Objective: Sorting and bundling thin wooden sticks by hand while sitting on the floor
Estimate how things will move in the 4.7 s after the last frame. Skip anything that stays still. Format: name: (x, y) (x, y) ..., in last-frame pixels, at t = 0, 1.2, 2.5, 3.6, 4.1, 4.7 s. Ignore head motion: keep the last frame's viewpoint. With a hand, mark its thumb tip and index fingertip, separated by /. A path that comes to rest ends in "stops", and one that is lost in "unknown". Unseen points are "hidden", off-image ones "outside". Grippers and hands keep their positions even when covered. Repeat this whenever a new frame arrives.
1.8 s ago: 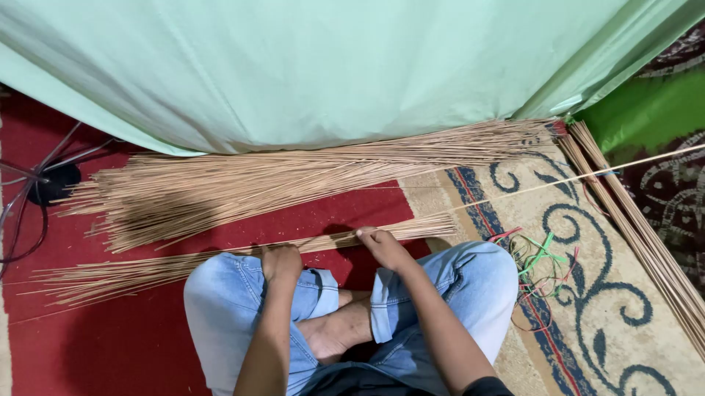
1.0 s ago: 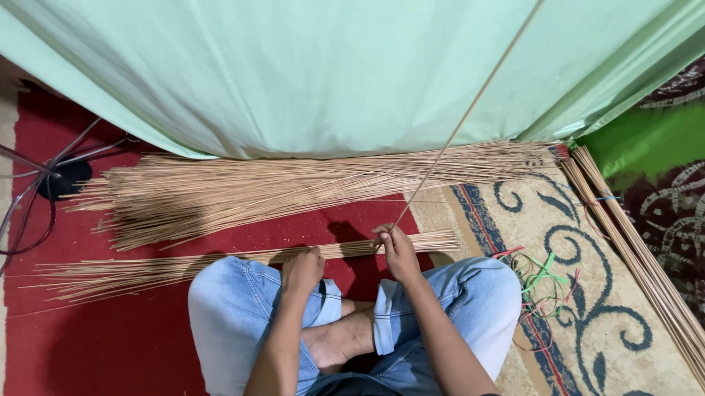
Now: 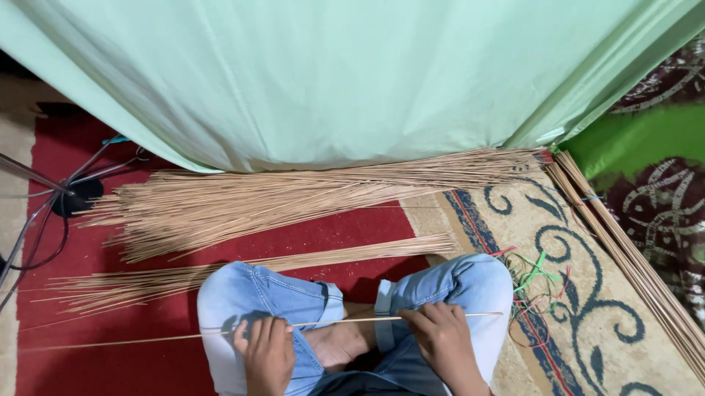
thin wooden stick: (264, 329) (289, 356) (382, 346) (441, 333) (364, 345) (289, 352)
left hand: (288, 328)/(288, 330) (316, 345)/(310, 349) (322, 355)/(325, 351) (321, 354)/(325, 350) (333, 353)/(330, 352) (293, 351)/(293, 351)
right hand: (412, 326)/(399, 311) (423, 335)/(421, 328) (384, 352)/(385, 345) (383, 348)/(385, 343) (376, 349)/(381, 345) (401, 345)/(402, 339)

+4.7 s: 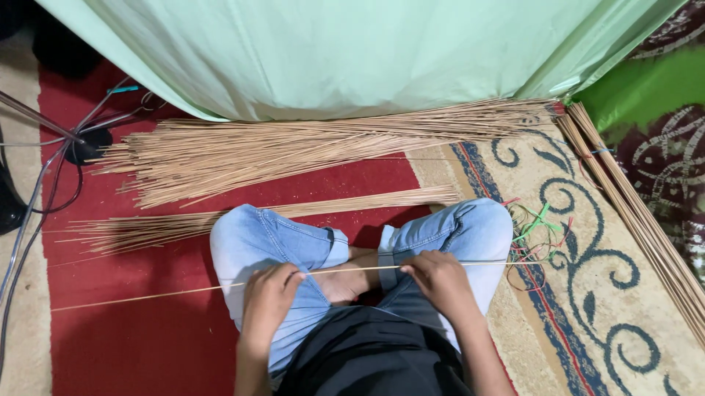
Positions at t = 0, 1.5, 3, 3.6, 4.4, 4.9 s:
thin wooden stick: (297, 274) (266, 283) (285, 282) (327, 281) (296, 268) (276, 272)
left hand: (302, 275)/(301, 275) (334, 275)/(330, 276) (327, 283)/(326, 283) (327, 283)/(331, 278) (292, 270)/(279, 279) (291, 272)/(282, 278)
right hand: (402, 269)/(404, 266) (394, 269)/(391, 264) (382, 283)/(384, 280) (387, 283)/(382, 277) (419, 256)/(412, 252) (434, 257)/(434, 255)

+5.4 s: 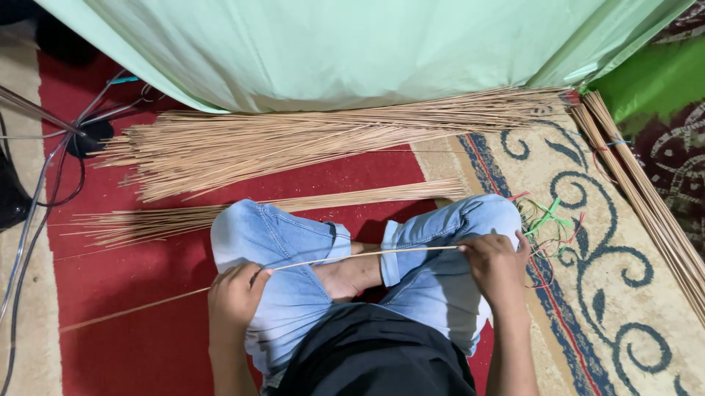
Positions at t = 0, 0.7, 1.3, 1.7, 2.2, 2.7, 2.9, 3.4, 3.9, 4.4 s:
thin wooden stick: (270, 271) (422, 248) (534, 244) (455, 246) (371, 263) (277, 252) (288, 227) (282, 197) stops
left hand: (268, 271)/(257, 283) (284, 268)/(276, 279) (143, 285)/(149, 292) (359, 278)/(358, 276) (323, 263)/(314, 269) (309, 249)/(306, 254) (317, 226)/(314, 229) (315, 196)/(312, 199) (331, 205)/(332, 184) (338, 206)/(331, 192)
right hand: (462, 248)/(461, 245) (444, 251)/(443, 248) (476, 236)/(473, 236) (392, 264)/(395, 258) (389, 256)/(394, 259) (387, 229)/(397, 233) (404, 211)/(403, 211) (405, 189)/(402, 190) (407, 202)/(408, 180) (406, 187)/(403, 183)

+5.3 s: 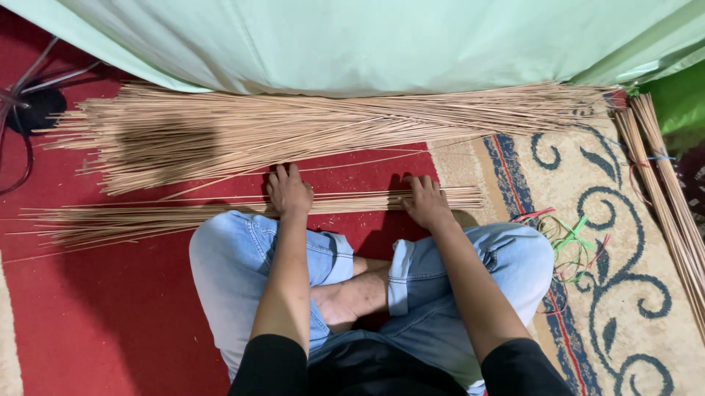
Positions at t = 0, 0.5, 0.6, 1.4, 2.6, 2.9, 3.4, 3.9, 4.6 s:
thin wooden stick: (303, 169) (363, 174) (365, 179) (525, 191) (599, 186) (592, 218) (534, 166) (538, 108) (212, 297)
left hand: (306, 185)/(294, 170) (311, 178)/(308, 174) (308, 187)/(303, 184) (266, 213)/(256, 215) (340, 248)/(334, 229) (348, 250)/(347, 233) (344, 255)/(338, 259) (346, 255)/(343, 244) (259, 275)/(252, 282)
right hand: (402, 202)/(409, 182) (405, 193)/(428, 153) (412, 189)/(421, 165) (442, 223)/(460, 198) (425, 219)/(427, 208) (453, 221)/(472, 226) (420, 230)/(423, 205) (425, 234)/(409, 216) (423, 269)/(425, 266)

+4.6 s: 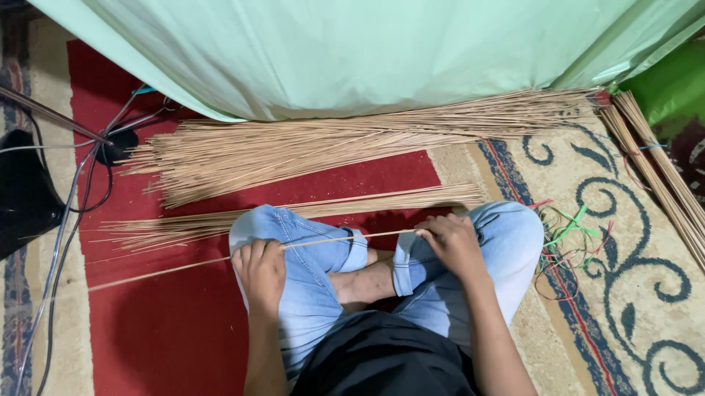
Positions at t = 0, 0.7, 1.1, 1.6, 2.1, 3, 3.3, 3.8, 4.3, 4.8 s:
thin wooden stick: (248, 255) (329, 274) (334, 274) (372, 271) (367, 265) (380, 266) (378, 265) (368, 261) stops
left hand: (284, 245)/(278, 250) (334, 275)/(321, 283) (321, 276)/(308, 285) (325, 270)/(324, 269) (334, 246)/(331, 256) (354, 240)/(358, 249) (349, 240)/(352, 247) (338, 279)/(333, 280) (353, 279)/(353, 277) (341, 262)/(345, 262)
right hand: (415, 231)/(417, 229) (433, 266)/(437, 263) (431, 271)/(438, 270) (435, 270)/(437, 269) (432, 267)/(435, 265) (360, 288)/(357, 283) (403, 263)/(395, 267) (425, 262)/(423, 262) stops

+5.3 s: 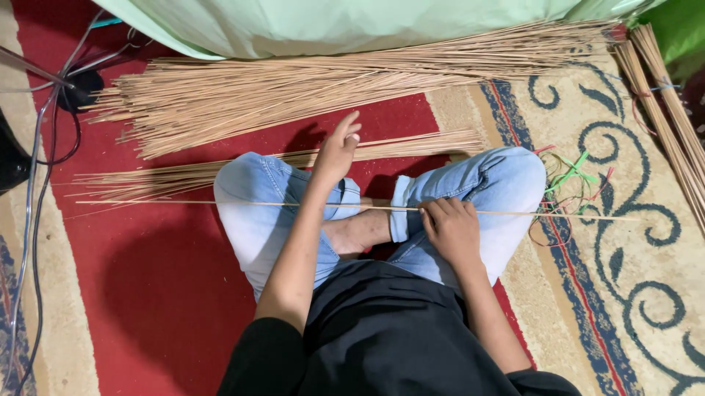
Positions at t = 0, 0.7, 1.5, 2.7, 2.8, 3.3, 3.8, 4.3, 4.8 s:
thin wooden stick: (363, 207) (365, 215) (396, 213) (277, 246) (271, 246) (338, 240) (450, 225) (440, 222) (311, 244)
left hand: (354, 138)/(358, 113) (307, 224)/(300, 232) (291, 231)/(273, 244) (326, 235)/(318, 249) (327, 236)/(321, 243) (332, 244)/(315, 248) (330, 242)/(327, 245) (331, 239)/(320, 246) (348, 236)/(340, 243)
right hand: (422, 210)/(425, 211) (412, 212)/(414, 213) (447, 215)/(449, 213) (427, 222)/(426, 219) (440, 217)/(434, 215) (418, 239)/(419, 234) (400, 238)/(395, 232) (398, 231)/(396, 230) (389, 232)/(391, 231)

